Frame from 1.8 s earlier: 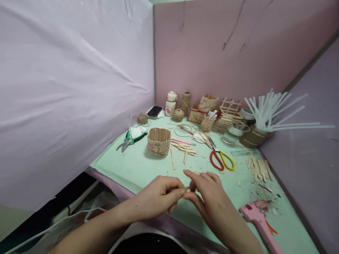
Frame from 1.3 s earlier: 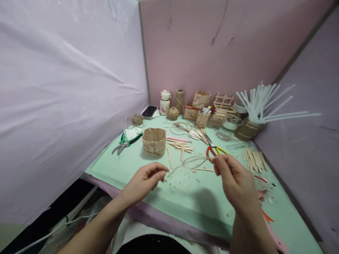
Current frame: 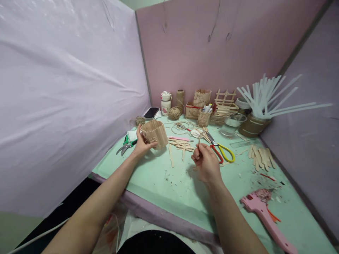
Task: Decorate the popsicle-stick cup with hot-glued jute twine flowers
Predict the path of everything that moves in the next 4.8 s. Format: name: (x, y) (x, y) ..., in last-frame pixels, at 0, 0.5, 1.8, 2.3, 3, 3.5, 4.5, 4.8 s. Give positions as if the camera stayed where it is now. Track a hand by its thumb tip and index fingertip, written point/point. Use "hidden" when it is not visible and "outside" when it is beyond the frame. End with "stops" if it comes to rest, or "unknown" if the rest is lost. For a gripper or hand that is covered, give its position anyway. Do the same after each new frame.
cut length of jute twine: (200, 140) (198, 142) (141, 158) (150, 161) (157, 161) (161, 163) (155, 167) (155, 167)
red and yellow scissors: (219, 149) (219, 149) (219, 149) (219, 149) (217, 148) (225, 144) stops
left hand: (157, 142)/(139, 124) (156, 152)/(142, 128) (144, 160)/(145, 165) (153, 167)/(149, 174) (155, 167)/(154, 157) (160, 175)/(162, 170) (154, 156)/(142, 141) (151, 156)/(139, 142)
right hand: (198, 143)/(197, 146) (198, 144)/(197, 147) (150, 225)/(143, 216) (162, 206)/(157, 197) (223, 145)/(228, 149) (230, 151)/(231, 145) (182, 173)/(183, 174) (203, 166)/(205, 166)

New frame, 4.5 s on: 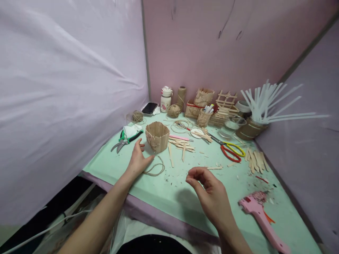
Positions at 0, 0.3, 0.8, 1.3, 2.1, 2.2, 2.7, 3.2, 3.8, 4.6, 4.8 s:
cut length of jute twine: (156, 167) (156, 167) (159, 166) (159, 163) (161, 168) (161, 167) (160, 167) (158, 162) (161, 164) (153, 156) (153, 156)
left hand: (153, 154)/(141, 138) (151, 155)/(138, 139) (155, 164)/(153, 161) (158, 169)/(159, 172) (159, 172)/(159, 176) (158, 171)/(159, 173) (158, 172)/(160, 172) (154, 166)/(156, 167) (150, 168)/(155, 171) (151, 150)/(151, 153) (150, 149)/(151, 151)
right hand: (188, 176)/(189, 177) (210, 169)/(211, 169) (222, 168)/(217, 166) (171, 167)/(171, 169) (161, 163)/(162, 162) (163, 159)/(165, 157) (162, 160)/(165, 167) (170, 152)/(170, 155) (169, 150)/(173, 151) (168, 144)/(171, 147) (168, 144)/(170, 146)

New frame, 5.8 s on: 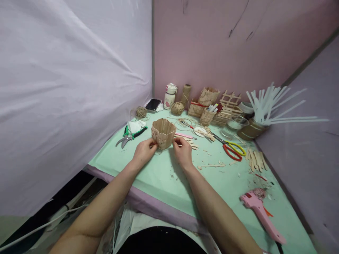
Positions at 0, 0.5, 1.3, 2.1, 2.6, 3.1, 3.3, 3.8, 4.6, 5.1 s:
cut length of jute twine: (160, 151) (160, 151) (161, 151) (161, 151) (160, 151) (160, 152) (160, 152) (161, 153) (164, 169) (152, 165)
left hand: (156, 145)/(157, 146) (156, 145)/(157, 146) (156, 146)/(157, 146) (156, 146)/(158, 146) (156, 146)/(158, 146) (156, 146)/(157, 146) (156, 146)/(157, 147) (155, 152)/(155, 155) (157, 170)/(151, 177) (148, 162)/(145, 168)
right hand: (175, 142)/(171, 141) (174, 142)/(171, 141) (174, 143)/(172, 144) (174, 143)/(171, 143) (174, 142)/(171, 142) (174, 143)/(170, 143) (175, 143)/(172, 144) (176, 147)/(175, 147) (199, 146)/(204, 143) (316, 194)/(311, 209)

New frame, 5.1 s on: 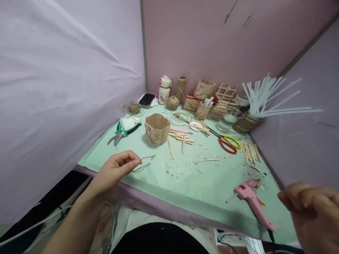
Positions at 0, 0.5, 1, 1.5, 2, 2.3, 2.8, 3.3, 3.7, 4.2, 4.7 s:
cut length of jute twine: (145, 163) (152, 165) (155, 166) (155, 165) (151, 163) (156, 159) (153, 156) (156, 150) (156, 149) (157, 146) (156, 146)
left hand: (140, 160)/(137, 166) (142, 160)/(139, 166) (146, 159)/(142, 166) (147, 172)/(149, 174) (150, 155)/(148, 147) (163, 152)/(163, 148) (155, 146)/(156, 147) (153, 145)/(155, 147) (153, 146)/(154, 147) (150, 144)/(152, 145) (150, 142)/(151, 143)

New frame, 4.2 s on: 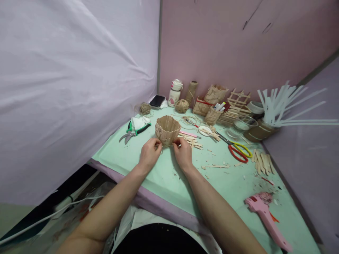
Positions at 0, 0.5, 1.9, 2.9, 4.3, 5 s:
cut length of jute twine: (166, 147) (165, 147) (164, 147) (160, 147) (161, 165) (142, 154)
left hand: (160, 144)/(161, 145) (159, 142)/(160, 143) (160, 141)/(161, 141) (159, 143)/(156, 142) (161, 159)/(162, 162) (197, 158)/(198, 160)
right hand: (175, 143)/(173, 144) (175, 143)/(175, 144) (176, 144)/(176, 140) (176, 148)/(175, 141) outside/(330, 250) (223, 173)/(218, 172)

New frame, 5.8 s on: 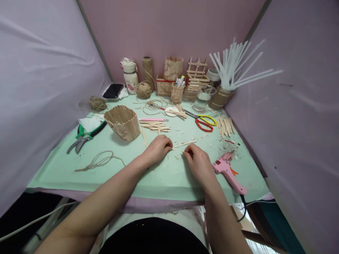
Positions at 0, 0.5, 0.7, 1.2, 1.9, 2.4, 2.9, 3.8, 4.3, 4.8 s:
pink hot glue gun: (228, 174) (228, 174) (228, 174) (228, 174) (228, 174) (228, 174) (228, 174) (228, 174) (228, 174) (226, 162)
left hand: (171, 147)/(172, 149) (169, 145)/(171, 146) (167, 143)/(169, 145) (172, 144)/(172, 144) (169, 135)/(165, 137) stops
right hand: (187, 152)/(185, 155) (185, 148)/(180, 148) (177, 148)/(174, 149) (178, 143)/(176, 144) (178, 141)/(178, 144) (168, 135)/(170, 137) (166, 135)/(169, 136) (177, 140)/(174, 139) (230, 177)/(239, 170) (224, 167)/(222, 163)

